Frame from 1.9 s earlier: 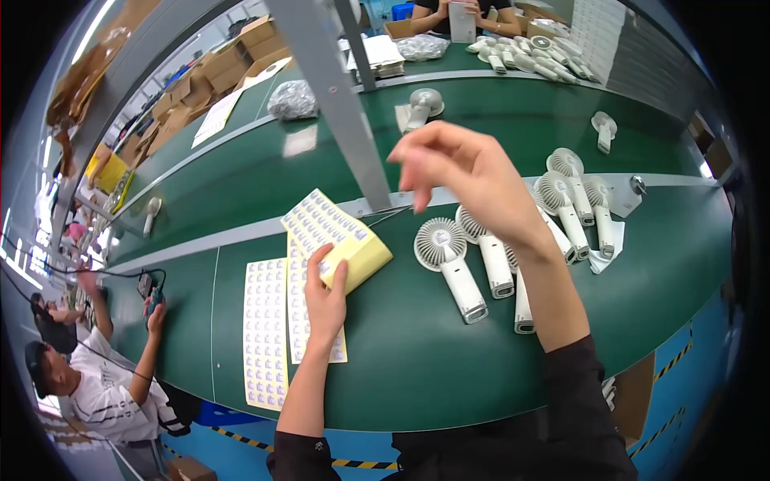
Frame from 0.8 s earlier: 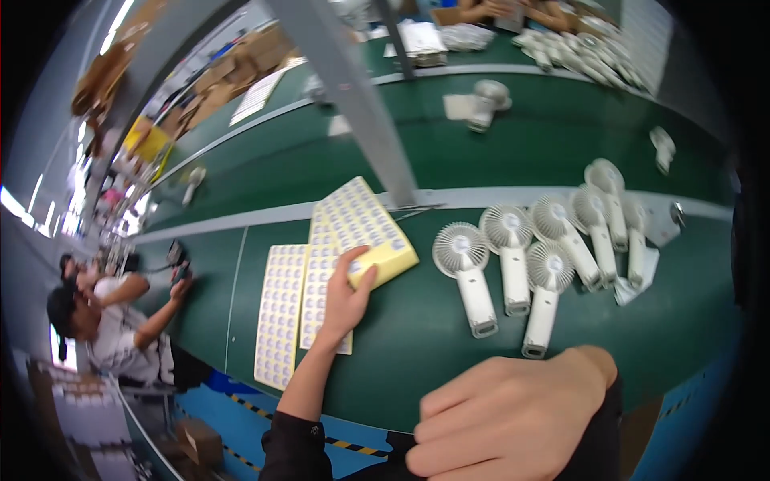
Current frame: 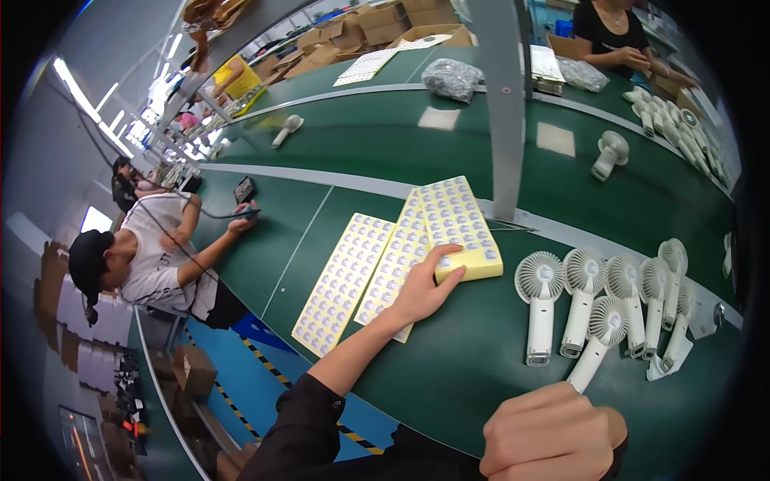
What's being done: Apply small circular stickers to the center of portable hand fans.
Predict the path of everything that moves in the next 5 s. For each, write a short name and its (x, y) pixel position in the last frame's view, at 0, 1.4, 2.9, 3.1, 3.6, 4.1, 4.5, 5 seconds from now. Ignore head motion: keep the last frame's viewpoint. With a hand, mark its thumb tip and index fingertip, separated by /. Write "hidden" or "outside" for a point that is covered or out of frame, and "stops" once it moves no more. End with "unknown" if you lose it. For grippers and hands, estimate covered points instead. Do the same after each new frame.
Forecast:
right hand: (462, 476)/(515, 477) outside unknown

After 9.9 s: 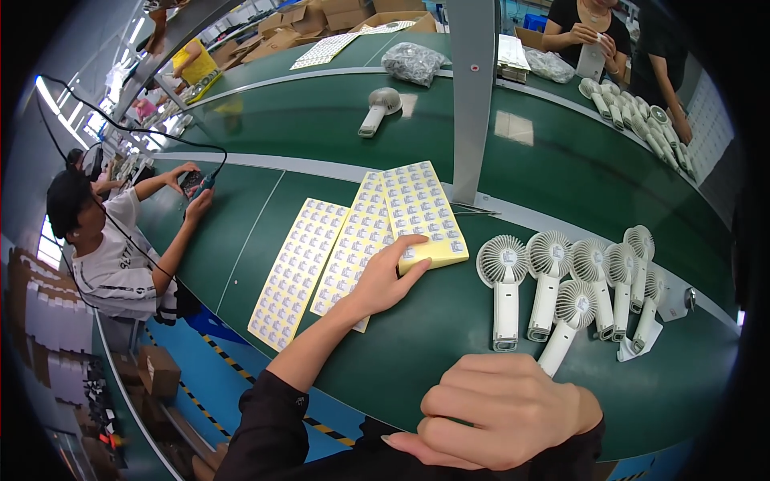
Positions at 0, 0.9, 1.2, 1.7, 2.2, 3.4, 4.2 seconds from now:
white portable hand fan: (379, 109) (379, 109) (379, 109) (379, 109) (379, 109) (379, 109) (553, 164)
right hand: (403, 437)/(437, 428) (491, 419)/(452, 390) (461, 380)/(458, 367) (493, 393)/(550, 394) (485, 378)/(573, 397) (486, 118)/(488, 123) (560, 168)/(565, 174)

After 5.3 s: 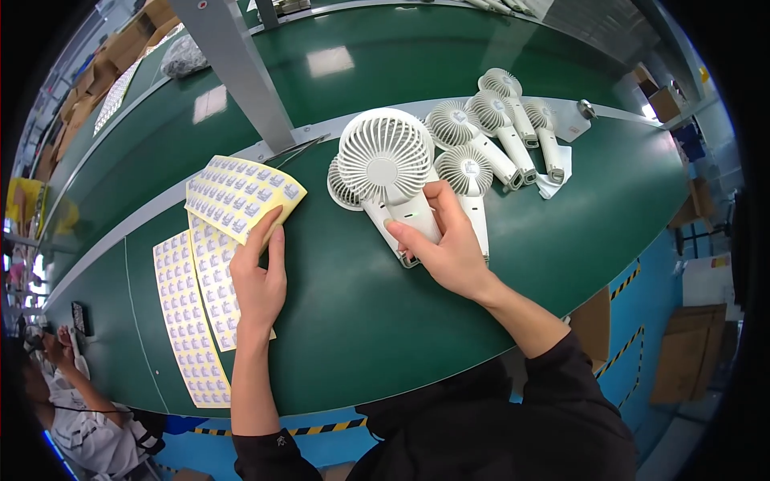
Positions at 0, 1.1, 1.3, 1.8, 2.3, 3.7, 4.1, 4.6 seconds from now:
yellow sticker sheet with curled end: (244, 198) (231, 200) (252, 193) (260, 193) (275, 200) (277, 202) (259, 196) (214, 201)
white portable hand fan: (393, 180) (340, 289) (340, 309) (328, 316) (333, 314) (349, 308) (348, 303) (357, 115)
left hand: (278, 231)/(279, 209) (266, 224)/(243, 195) (266, 225)/(235, 193) (295, 237)/(278, 215) (333, 251)/(294, 206) (330, 251)/(297, 207) (296, 230)/(265, 201) (224, 219)/(219, 207)
right hand: (392, 226)/(406, 198) (353, 316)/(371, 302) (353, 318)/(380, 309) (280, 245)/(273, 235) (340, 281)/(345, 269) (345, 274)/(347, 256) (354, 334)/(380, 300) (370, 122)/(379, 125)

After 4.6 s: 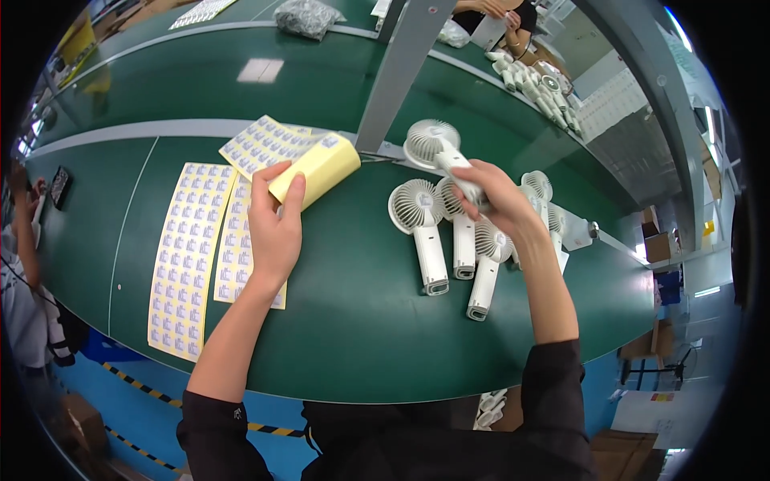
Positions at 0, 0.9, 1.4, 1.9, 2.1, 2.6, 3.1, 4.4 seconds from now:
yellow sticker sheet with curled end: (292, 156) (313, 162) (336, 174) (339, 172) (341, 174) (327, 171) (330, 171) (279, 180)
white portable hand fan: (443, 159) (478, 93) stops
left hand: (297, 177)/(289, 165) (307, 197)/(301, 176) (334, 225)/(336, 200) (344, 233)/(346, 203) (347, 235)/(349, 204) (354, 239)/(356, 208) (356, 241)/(357, 208) (247, 187)/(225, 174)
right hand: (451, 169)/(451, 174) (453, 174)/(456, 167) (434, 281)/(440, 274) (476, 280)/(501, 284) (476, 276)/(499, 282) (435, 306)/(446, 307) (392, 336)/(398, 330) (388, 334)/(396, 330)

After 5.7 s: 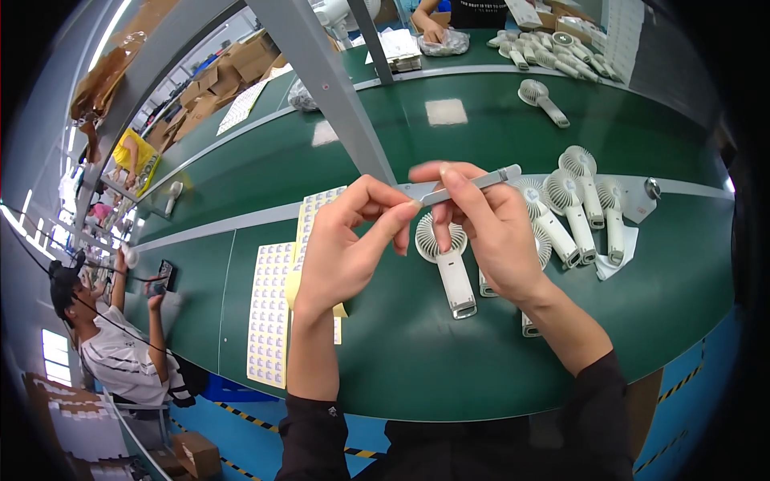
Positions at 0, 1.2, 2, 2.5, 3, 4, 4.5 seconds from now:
metal tweezers: (469, 185) (504, 194) (498, 206) (498, 194) (495, 221) (498, 226) (491, 197)
left hand: (409, 207)/(406, 209) (382, 207)/(404, 182) (396, 223)/(404, 206) (394, 219)/(406, 203) (392, 222)/(402, 203) (391, 225)/(407, 208) (384, 199)/(409, 188)
right hand: (446, 177)/(416, 183) (465, 200)/(459, 171) (463, 214)/(457, 186) (464, 201)/(455, 179) (459, 229)/(455, 200) (463, 236)/(458, 200) (456, 201)/(456, 178)

